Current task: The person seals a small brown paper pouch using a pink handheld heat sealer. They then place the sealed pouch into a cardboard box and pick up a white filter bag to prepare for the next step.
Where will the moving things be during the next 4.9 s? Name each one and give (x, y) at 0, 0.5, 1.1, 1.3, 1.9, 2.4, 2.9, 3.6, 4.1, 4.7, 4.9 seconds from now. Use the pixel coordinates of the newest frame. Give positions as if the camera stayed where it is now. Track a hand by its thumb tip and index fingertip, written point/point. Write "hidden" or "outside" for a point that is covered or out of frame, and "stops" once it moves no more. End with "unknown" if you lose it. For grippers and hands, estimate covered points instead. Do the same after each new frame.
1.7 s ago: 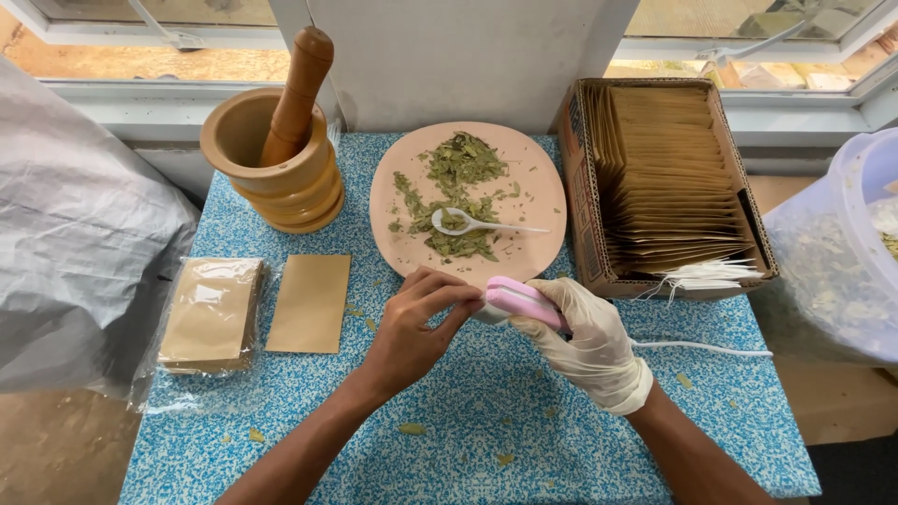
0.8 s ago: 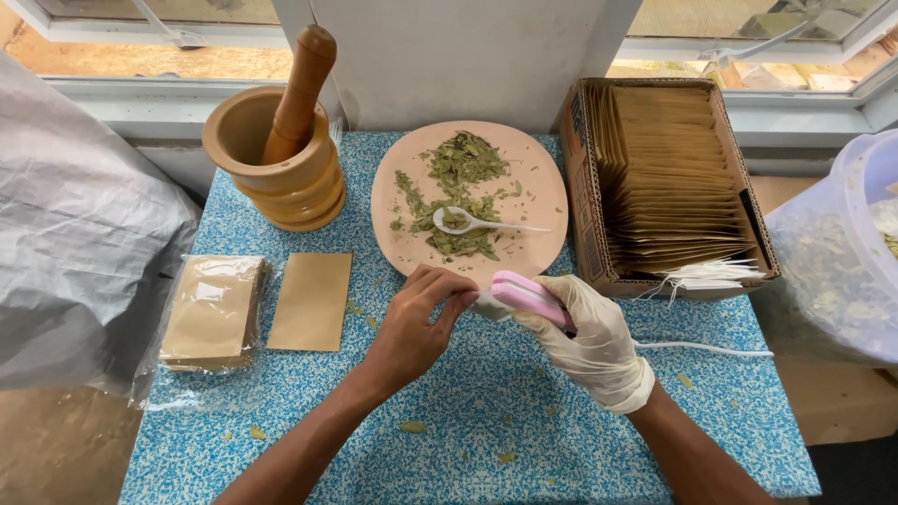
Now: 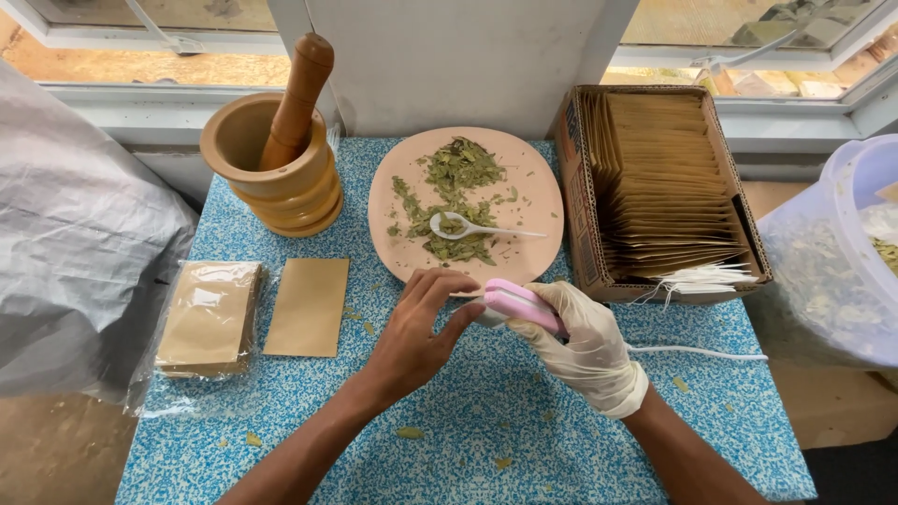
pink handheld heat sealer: (551, 318) (552, 318) (552, 318) (552, 318) (546, 320) (544, 323) (546, 324) (548, 322) (548, 323) (567, 301) (591, 306)
white filter tea bag: (487, 313) (486, 315) (486, 313) (486, 314) (485, 323) (481, 333) (482, 335) (485, 325) (486, 325) (485, 300) (484, 296)
left hand: (477, 306)/(477, 289) (472, 305)/(481, 298) (471, 304)/(481, 296) (472, 304)/(482, 297) (476, 312)/(479, 301) (479, 316)/(480, 307) (478, 318)/(480, 308) (479, 314)/(483, 306) (480, 316)/(485, 307) (474, 301)/(471, 298) (469, 298)/(467, 294)
right hand: (509, 317)/(524, 291) (511, 317)/(526, 291) (512, 317)/(527, 291) (512, 319)/(529, 291) (508, 317)/(520, 294) (505, 323)/(519, 298) (505, 325)/(519, 299) (506, 324)/(520, 296) (506, 326)/(520, 298) (506, 302)/(548, 244) (518, 313)/(568, 241)

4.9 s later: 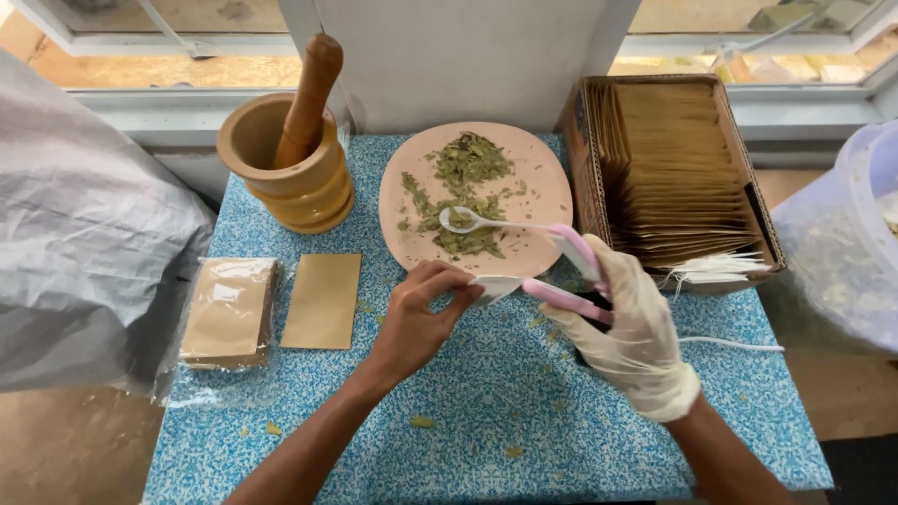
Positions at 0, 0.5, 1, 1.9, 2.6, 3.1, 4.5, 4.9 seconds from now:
pink handheld heat sealer: (598, 295) (726, 370) stops
white filter tea bag: (494, 289) (499, 295) (496, 290) (476, 276) (468, 290) (473, 293) (331, 250) (331, 250)
left hand: (479, 291)/(477, 287) (480, 300)/(482, 287) (475, 298)/(478, 283) (463, 278)/(463, 275) (466, 288)/(477, 259) (465, 302)/(482, 303) (341, 254)/(342, 249) (341, 252)/(343, 247)
right hand: (527, 304)/(576, 233) (674, 374)/(685, 308) (673, 376)/(683, 310) (481, 277)/(490, 274) (459, 297)/(471, 302) (458, 302)/(461, 302) (345, 245)/(342, 238) (341, 248)/(350, 225)

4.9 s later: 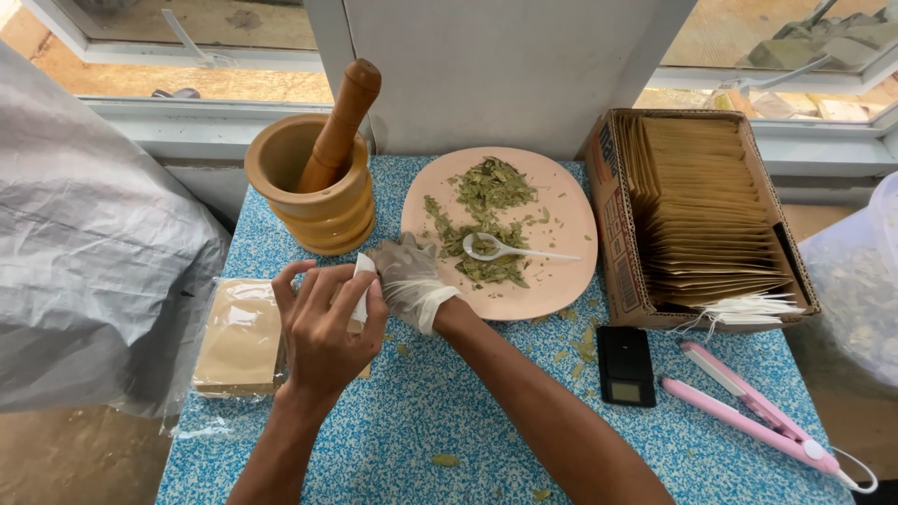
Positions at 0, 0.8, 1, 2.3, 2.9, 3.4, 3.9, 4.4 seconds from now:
white filter tea bag: (363, 279) (357, 276) (355, 276) (458, 321) (455, 328) (452, 331) (456, 333) (475, 342)
small brown paper pouch: (354, 330) (349, 327) (348, 325) (518, 361) (513, 367) (513, 371) (520, 363) (526, 383)
left hand: (374, 281)/(376, 276) (369, 278)/(370, 271) (367, 277)/(368, 272) (480, 329)/(478, 328) (484, 339)/(476, 331) (488, 345)/(477, 332) (488, 352)/(478, 339) (498, 359)/(496, 351)
right hand: (359, 270)/(368, 245) (346, 276)/(363, 262) (348, 272)/(362, 268) (532, 326)/(536, 321) (534, 332)/(536, 331) (529, 341)/(535, 339) (533, 346)/(530, 335) (530, 344)/(525, 342)

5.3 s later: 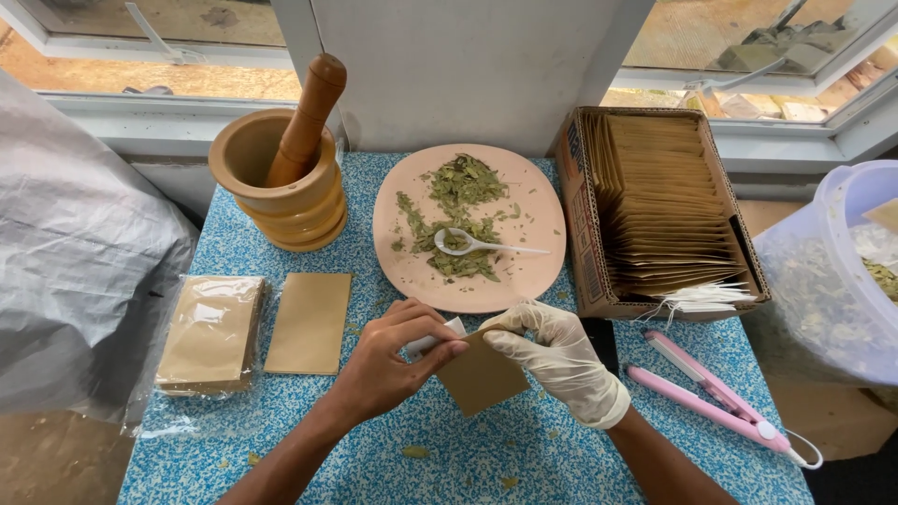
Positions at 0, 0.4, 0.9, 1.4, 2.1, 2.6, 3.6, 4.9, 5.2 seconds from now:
white filter tea bag: (438, 335) (437, 337) (435, 337) (440, 346) (437, 351) (438, 351) (430, 305) (432, 350) (428, 348)
small brown paper pouch: (480, 370) (479, 372) (477, 366) (472, 375) (474, 374) (473, 376) (457, 296) (440, 272) (432, 277)
left hand: (462, 351)/(459, 343) (463, 352)/(458, 345) (464, 351)/(457, 345) (470, 360)/(463, 351) (470, 364)/(462, 353) (471, 365)/(463, 356) (466, 327)/(445, 318) (459, 326)/(451, 330) (455, 323)/(449, 329)
right hand: (489, 337)/(486, 329) (490, 338)/(486, 331) (490, 340)/(484, 310) (490, 349)/(474, 328) (471, 344)/(487, 356) (480, 344)/(495, 362) (486, 322)/(477, 317) (474, 327)/(461, 321) (475, 333)/(448, 315)

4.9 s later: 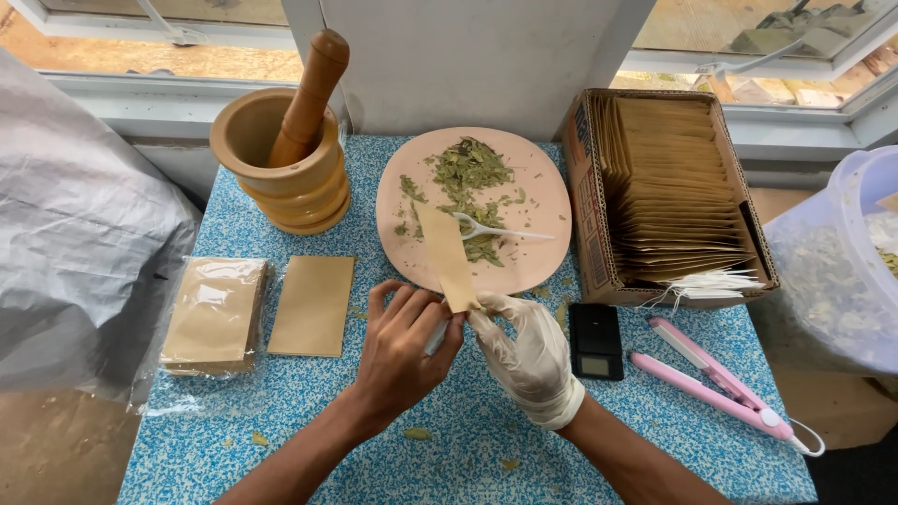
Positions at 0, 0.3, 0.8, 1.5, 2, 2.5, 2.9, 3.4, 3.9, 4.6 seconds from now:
white filter tea bag: (436, 335) (432, 333) (420, 308) (399, 312) (396, 310) (394, 312) (398, 313) (389, 308) (386, 306) (398, 310)
small brown paper pouch: (445, 257) (436, 261) (495, 255) (473, 274) (473, 278) (476, 283) (479, 286) (472, 291) (473, 283) (481, 286)
left hand: (463, 312)/(455, 315) (459, 309)/(453, 315) (449, 291)/(435, 294) (433, 286)/(427, 301) (431, 284)/(431, 298) (431, 288)/(432, 300) (434, 289)/(434, 301) (426, 285)/(426, 301) (424, 283)/(430, 299) (442, 293)/(436, 304)
right hand: (479, 312)/(465, 306) (479, 318)/(452, 300) (533, 279)/(537, 266) (511, 280)/(520, 268) (513, 279)/(520, 262) (512, 293)/(522, 273) (517, 298)/(527, 280) (521, 298)/(528, 282) (512, 294)/(523, 269) (505, 295)/(514, 267)

